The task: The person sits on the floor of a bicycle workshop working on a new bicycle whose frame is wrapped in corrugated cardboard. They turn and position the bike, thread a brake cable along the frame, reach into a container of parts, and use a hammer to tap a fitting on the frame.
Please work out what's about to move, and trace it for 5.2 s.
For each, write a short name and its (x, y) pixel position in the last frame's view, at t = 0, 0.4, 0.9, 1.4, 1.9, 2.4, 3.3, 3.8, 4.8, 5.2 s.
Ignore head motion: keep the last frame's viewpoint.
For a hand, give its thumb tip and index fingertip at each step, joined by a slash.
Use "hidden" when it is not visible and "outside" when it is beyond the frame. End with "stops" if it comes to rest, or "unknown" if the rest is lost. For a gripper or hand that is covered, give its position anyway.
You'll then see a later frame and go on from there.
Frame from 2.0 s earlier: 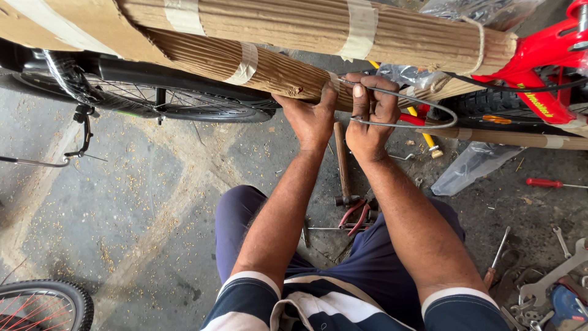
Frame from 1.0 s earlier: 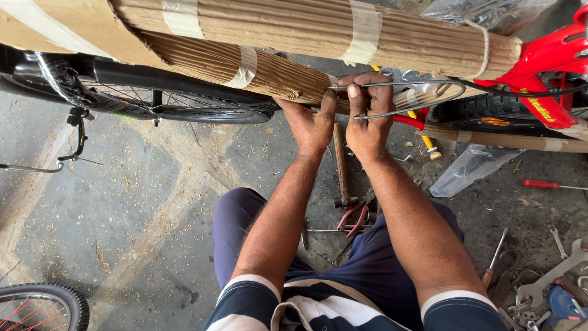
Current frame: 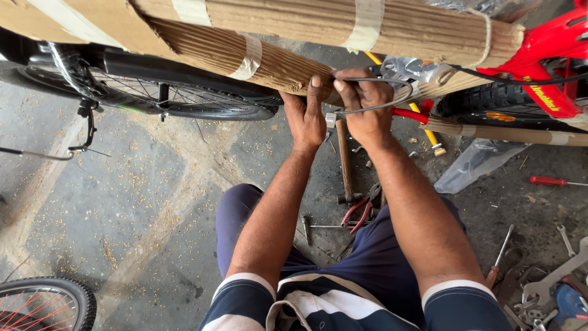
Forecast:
U-shaped metal wire: (397, 92) (439, 107) (479, 219) hidden hidden hidden hidden hidden hidden hidden
thin metal pick tool: hidden hidden hidden (471, 191) (318, 156) (341, 73) (336, 76) (335, 78) hidden hidden
left hand: (315, 79)/(295, 67) (314, 92)/(292, 79) (298, 180)/(301, 174) (297, 152)/(328, 154) (297, 155)/(327, 138) (286, 85)/(291, 45) (273, 71)/(270, 38) (274, 69)/(272, 37) (273, 72)/(268, 42) (270, 73)/(268, 43)
right hand: (338, 80)/(340, 77) (365, 77)/(365, 70) (463, 221)/(471, 231) (477, 189)/(480, 186) (333, 172)/(324, 165) (345, 75)/(345, 68) (345, 77)/(338, 70) (339, 79)/(336, 72) (340, 79)/(339, 72) (334, 75)/(339, 71)

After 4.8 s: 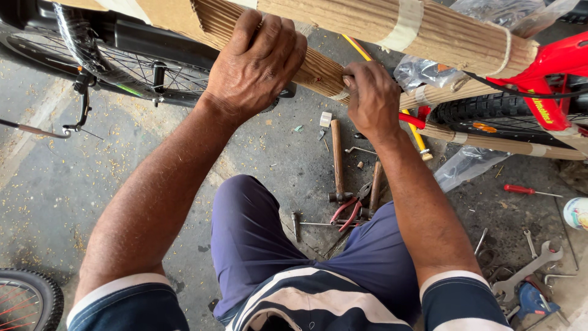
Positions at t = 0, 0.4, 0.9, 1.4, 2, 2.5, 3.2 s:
left hand: (288, 61)/(288, 30) (285, 62)/(288, 31) (288, 59)/(288, 29) (284, 63)/(288, 30) (341, 81)/(332, 36) (316, 72)/(312, 53) (318, 74)/(312, 54)
right hand: (349, 77)/(349, 70) (344, 72)/(349, 69) (343, 69)/(351, 74) (335, 64)/(355, 84) (348, 75)/(350, 68) stops

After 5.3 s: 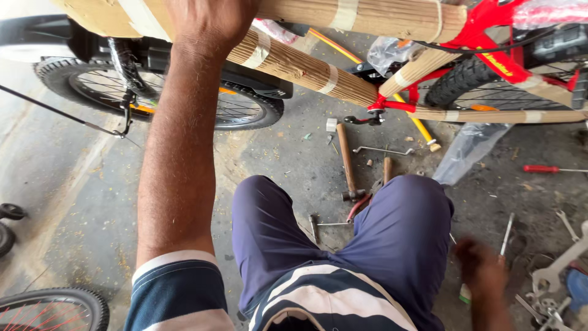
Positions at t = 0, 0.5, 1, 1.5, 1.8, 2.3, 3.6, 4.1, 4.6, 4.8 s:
right hand: (460, 240)/(456, 236) (372, 101)/(365, 86) (349, 79)/(342, 71) (347, 78)/(341, 72) (345, 79)/(337, 70) (339, 74)/(341, 59) (335, 82)/(334, 72) (332, 80)/(333, 74) (341, 94)/(349, 95) (338, 78)/(339, 75)

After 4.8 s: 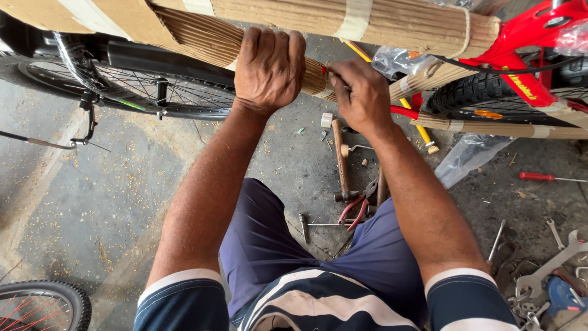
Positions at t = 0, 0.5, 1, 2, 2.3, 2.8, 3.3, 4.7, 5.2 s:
red bicycle wrapped in cardboard: (308, 75) (292, 67) (292, 67) (292, 67) (294, 67) (295, 70) stops
thin metal pick tool: hidden hidden (292, 128) (300, 152) (324, 135) stops
left hand: (298, 52)/(288, 37) (302, 93)/(306, 81) (285, 141)/(292, 130) (297, 109)/(300, 102) (336, 73)/(322, 63) (338, 81)/(324, 65) (341, 88)/(327, 67) stops
right hand: (335, 78)/(336, 74) (316, 115)/(317, 104) (283, 153)/(297, 104) (324, 100)/(320, 92) (338, 72)/(342, 65) (333, 73)/(334, 65) (335, 74)/(334, 67) (327, 60)/(345, 74) (341, 73)/(339, 67)

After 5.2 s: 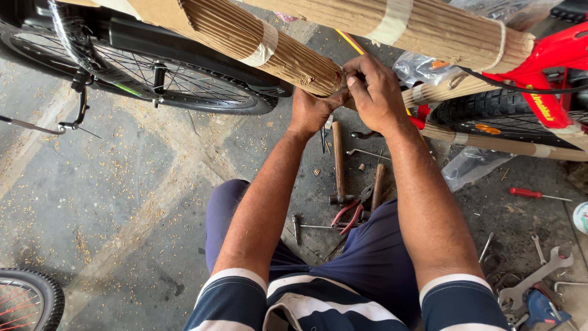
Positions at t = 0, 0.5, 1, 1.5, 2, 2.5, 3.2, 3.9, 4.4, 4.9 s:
right hand: (351, 77)/(350, 70) (353, 80)/(349, 72) (347, 77)/(346, 72) (345, 74)/(348, 70) (346, 75)/(344, 70) (345, 75)/(345, 69) (340, 67)/(349, 72) (349, 75)/(346, 68) (346, 75)/(347, 70) (341, 69)/(348, 70)

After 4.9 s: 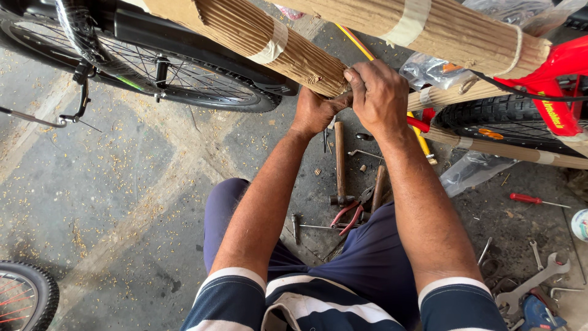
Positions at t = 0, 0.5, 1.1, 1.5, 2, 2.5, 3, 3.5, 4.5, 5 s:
red bicycle wrapped in cardboard: (317, 67) (316, 67) (316, 66) (316, 67) (316, 67) (317, 67) (316, 67) (317, 67) (316, 70) (348, 100)
thin metal pick tool: (324, 140) (324, 140) (323, 138) (324, 139) (323, 139) (324, 139) (324, 140) (325, 139) (313, 147) (318, 212)
left hand: (353, 99)/(343, 76) (354, 97)/(341, 69) (354, 96)/(344, 73) (351, 96)/(340, 72) (356, 98)/(345, 75) (356, 99)/(344, 76) (355, 99)/(346, 77) (354, 98)/(344, 75) (346, 101)/(331, 71) (322, 203)/(320, 188)
right hand: (348, 69)/(355, 71) (346, 64)/(359, 77) (355, 70)/(357, 68) (343, 69)/(354, 77) (355, 73)/(354, 66) (355, 77)/(352, 69) (352, 75)/(355, 71) (350, 73)/(355, 70) (337, 76)/(352, 85) (396, 225)/(411, 222)

